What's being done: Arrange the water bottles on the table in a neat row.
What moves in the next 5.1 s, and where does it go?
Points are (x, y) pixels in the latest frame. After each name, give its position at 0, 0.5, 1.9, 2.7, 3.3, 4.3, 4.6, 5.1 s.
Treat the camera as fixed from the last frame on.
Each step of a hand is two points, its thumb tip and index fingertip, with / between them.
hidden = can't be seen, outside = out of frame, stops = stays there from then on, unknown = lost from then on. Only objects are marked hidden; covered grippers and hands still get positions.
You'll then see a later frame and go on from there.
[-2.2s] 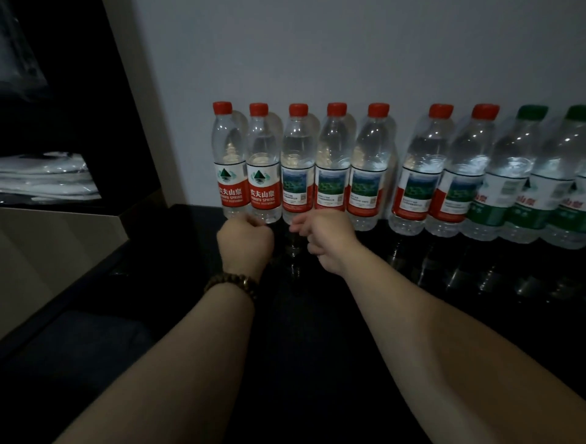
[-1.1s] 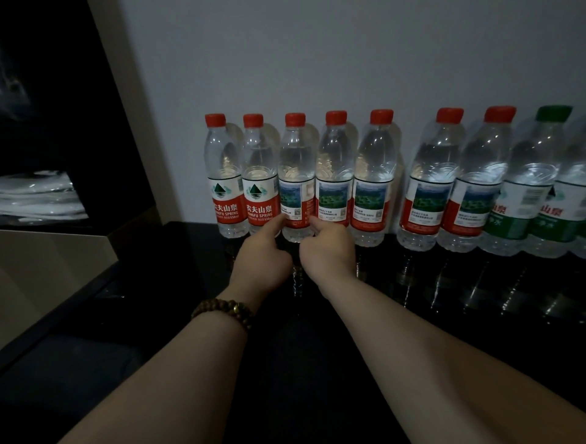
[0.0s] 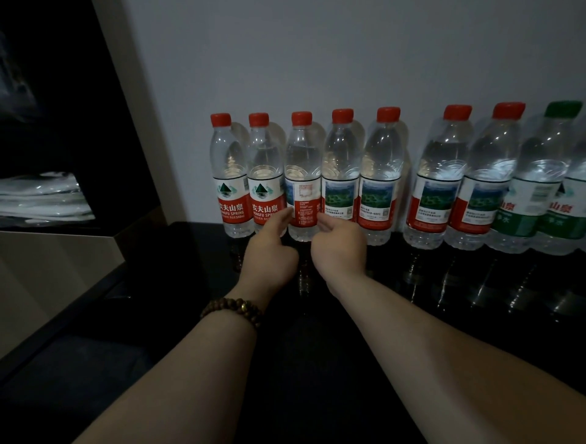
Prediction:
left hand: (287, 260)/(286, 209) (290, 261)/(287, 205) (291, 260)/(287, 211) (288, 259)/(288, 216) (290, 257)/(289, 216) (321, 259)/(317, 224) (321, 262)/(323, 230) (318, 243)/(325, 214)
right hand: (318, 240)/(318, 215) (317, 241)/(316, 214) (315, 242)/(309, 216) (315, 238)/(307, 218) (313, 238)/(303, 220) (368, 241)/(349, 231) (365, 253)/(347, 237) (371, 251)/(357, 215)

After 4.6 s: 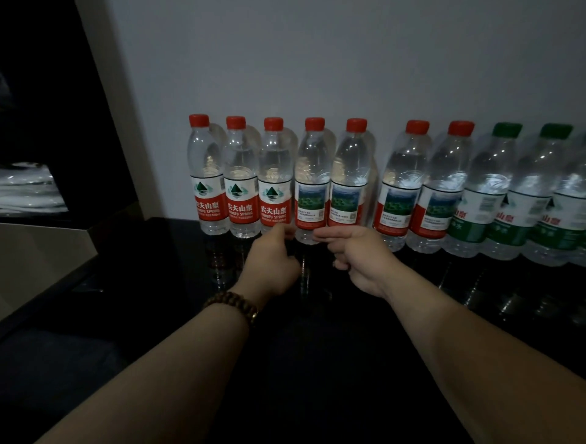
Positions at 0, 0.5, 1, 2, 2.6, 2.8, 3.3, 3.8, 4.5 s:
left hand: (291, 261)/(294, 230) (289, 242)/(296, 216) (284, 251)/(293, 213) (288, 251)/(296, 214) (291, 250)/(295, 208) (294, 247)/(294, 208) (296, 243)/(295, 212) (295, 245)/(296, 213) (294, 248)/(293, 207)
right hand: (332, 253)/(316, 238) (338, 251)/(327, 217) (328, 256)/(321, 221) (322, 252)/(320, 217) (324, 254)/(316, 218) (326, 253)/(317, 219) (330, 250)/(320, 220) (329, 250)/(321, 222) (327, 253)/(314, 222)

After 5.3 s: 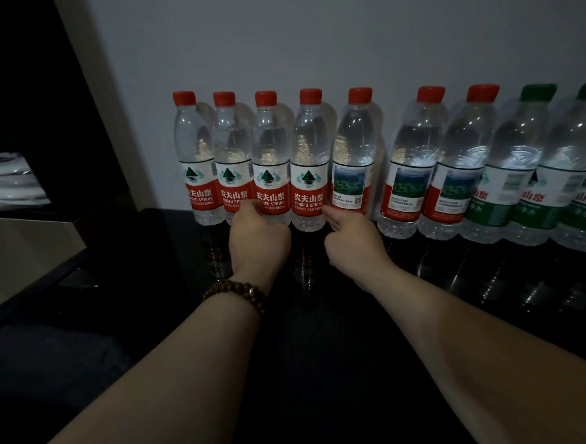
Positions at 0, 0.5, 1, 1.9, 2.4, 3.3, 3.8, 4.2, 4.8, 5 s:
left hand: (275, 227)/(258, 200) (279, 227)/(264, 206) (342, 247)/(335, 221) (346, 256)/(349, 204) (344, 248)/(343, 200) (349, 242)/(349, 199) stops
right hand: (331, 245)/(324, 203) (343, 234)/(326, 210) (384, 230)/(374, 220) (370, 247)/(367, 196) (370, 245)/(364, 197) (378, 243)/(362, 209) (376, 243)/(364, 201) stops

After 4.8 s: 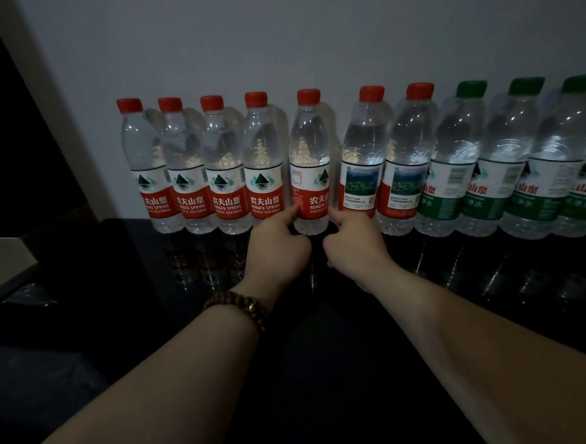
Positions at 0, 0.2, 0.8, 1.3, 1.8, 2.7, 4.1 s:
left hand: (301, 241)/(301, 200) (301, 245)/(300, 197) (293, 243)/(297, 201) (291, 238)/(301, 216) (290, 236)/(297, 219) (336, 250)/(345, 246) (351, 248)/(362, 200)
right hand: (327, 244)/(321, 201) (328, 246)/(322, 203) (326, 244)/(320, 205) (327, 245)/(320, 216) (326, 248)/(318, 205) (371, 236)/(362, 228) (380, 251)/(367, 209)

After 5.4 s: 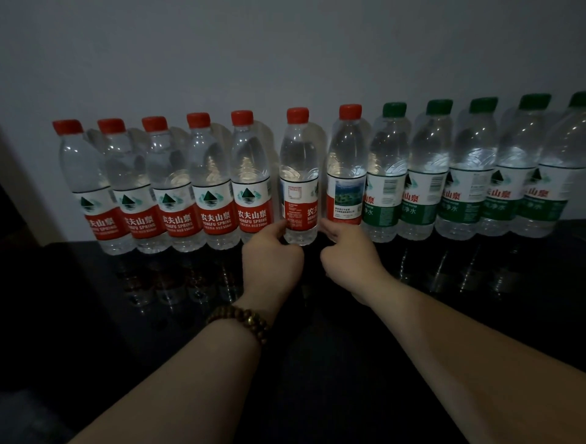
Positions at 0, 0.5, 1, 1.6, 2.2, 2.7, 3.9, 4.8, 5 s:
left hand: (295, 243)/(290, 213) (289, 245)/(289, 216) (288, 245)/(288, 218) (288, 249)/(288, 221) (288, 248)/(292, 223) (291, 246)/(297, 229) (340, 268)/(340, 228) (333, 261)/(336, 212) (329, 260)/(332, 213)
right hand: (328, 259)/(315, 217) (325, 260)/(315, 211) (325, 262)/(306, 219) (323, 263)/(302, 217) (321, 264)/(297, 221) (320, 260)/(305, 212) (373, 262)/(356, 245) (372, 256)/(350, 216) (372, 256)/(352, 211)

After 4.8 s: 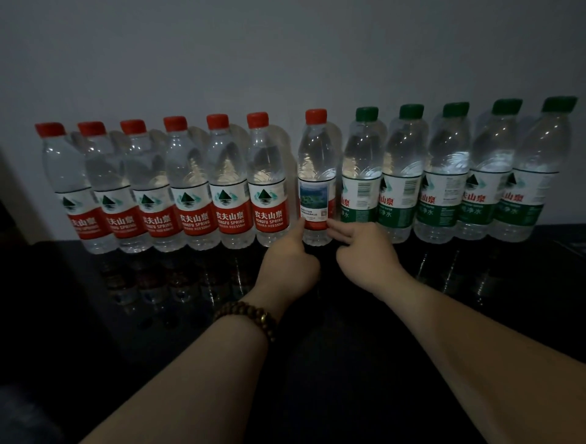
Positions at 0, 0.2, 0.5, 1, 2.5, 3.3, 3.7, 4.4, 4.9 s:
red-capped water bottle: (317, 178) (317, 178) (316, 177) (316, 176) (318, 176) (312, 178) (307, 178) stops
left hand: (307, 263)/(313, 214) (304, 262)/(309, 215) (303, 257)/(306, 214) (308, 260)/(310, 212) (308, 261)/(317, 217) (305, 254)/(301, 222) (300, 249)/(304, 232) (298, 242)/(286, 219) (295, 237)/(261, 205)
right hand: (347, 258)/(328, 218) (348, 258)/(331, 213) (348, 258)/(330, 215) (347, 257)/(331, 220) (351, 254)/(336, 221) (345, 259)/(328, 218) (343, 263)/(323, 218) (342, 261)/(320, 217) (334, 252)/(317, 208)

